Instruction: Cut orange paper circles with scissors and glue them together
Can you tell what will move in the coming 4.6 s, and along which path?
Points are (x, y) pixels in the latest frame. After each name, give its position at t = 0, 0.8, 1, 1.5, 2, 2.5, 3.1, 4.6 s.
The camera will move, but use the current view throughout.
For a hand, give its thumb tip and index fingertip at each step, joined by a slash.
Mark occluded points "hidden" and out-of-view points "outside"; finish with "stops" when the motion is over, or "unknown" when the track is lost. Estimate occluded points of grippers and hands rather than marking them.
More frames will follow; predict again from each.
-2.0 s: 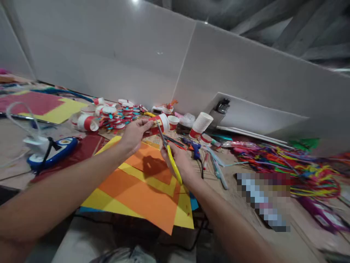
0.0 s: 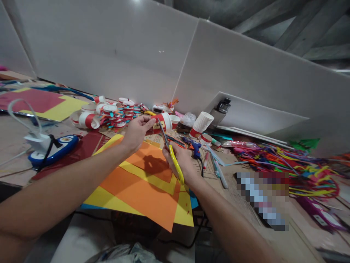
left hand: (159, 119)/(154, 122) (165, 126)/(159, 124) (162, 122)/(154, 121) (161, 123)/(156, 124) (156, 119)/(153, 121) (161, 127)/(156, 130) (158, 121)/(155, 124) (162, 122)/(158, 125)

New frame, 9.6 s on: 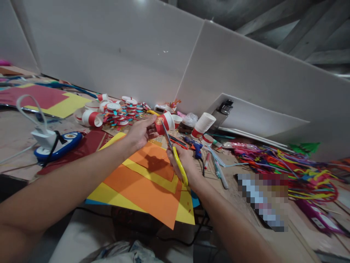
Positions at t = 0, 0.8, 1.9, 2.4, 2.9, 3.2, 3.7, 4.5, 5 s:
yellow-handled scissors: (174, 151) (174, 151) hidden (186, 143) (188, 143) (190, 143) (188, 142) (186, 144) (183, 145)
red and white paper cup section: (164, 123) (163, 123) (160, 132) (165, 131) (173, 138) (178, 143) (177, 143) (174, 144) (164, 140)
white paper cup rim with red band: hidden hidden hidden hidden hidden (150, 130) (125, 86) (105, 102) (105, 102)
left hand: (157, 117)/(156, 121) (159, 117)/(156, 121) (159, 125)/(158, 127) (163, 126)/(162, 127) (163, 131)/(161, 131) (145, 135)/(144, 133) (121, 93)/(116, 94) (173, 139)/(174, 134) (175, 138)/(170, 139)

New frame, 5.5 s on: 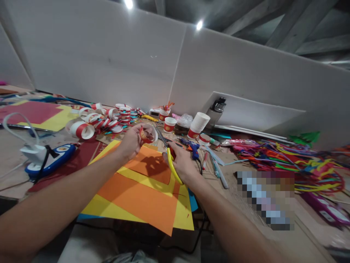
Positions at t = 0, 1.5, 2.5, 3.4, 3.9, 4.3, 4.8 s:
left hand: (152, 131)/(150, 131) (152, 132)/(152, 134) (152, 130)/(149, 133) (154, 131)/(149, 134) (159, 138)/(153, 139) (156, 137)/(151, 139) (158, 137)/(155, 139)

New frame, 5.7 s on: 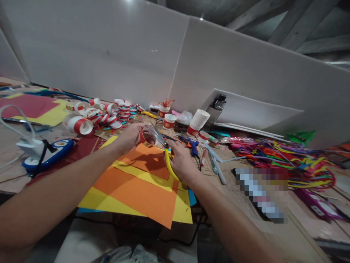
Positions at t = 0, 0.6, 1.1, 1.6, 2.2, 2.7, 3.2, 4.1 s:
left hand: (157, 134)/(154, 137) (156, 133)/(152, 132) (157, 135)/(153, 135) (157, 135)/(152, 137) (154, 129)/(150, 131) (157, 133)/(151, 136) stops

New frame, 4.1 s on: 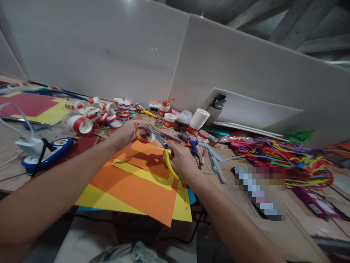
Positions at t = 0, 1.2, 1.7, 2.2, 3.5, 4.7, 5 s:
yellow-handled scissors: (166, 151) (176, 142) (179, 143) (171, 144) (164, 150) stops
red and white paper cup section: (143, 133) (155, 137) (161, 143) (151, 136) (145, 130) stops
left hand: (155, 133)/(151, 134) (151, 137)/(148, 133) (162, 134)/(157, 138) (158, 134)/(155, 134) (150, 127)/(145, 123) (156, 130)/(151, 128) (156, 132)/(152, 129)
right hand: (165, 153)/(163, 143) (165, 142)/(167, 138) (166, 146)/(170, 139) (162, 145)/(163, 139) (163, 152)/(159, 145) (163, 152)/(162, 140) (164, 153)/(162, 141)

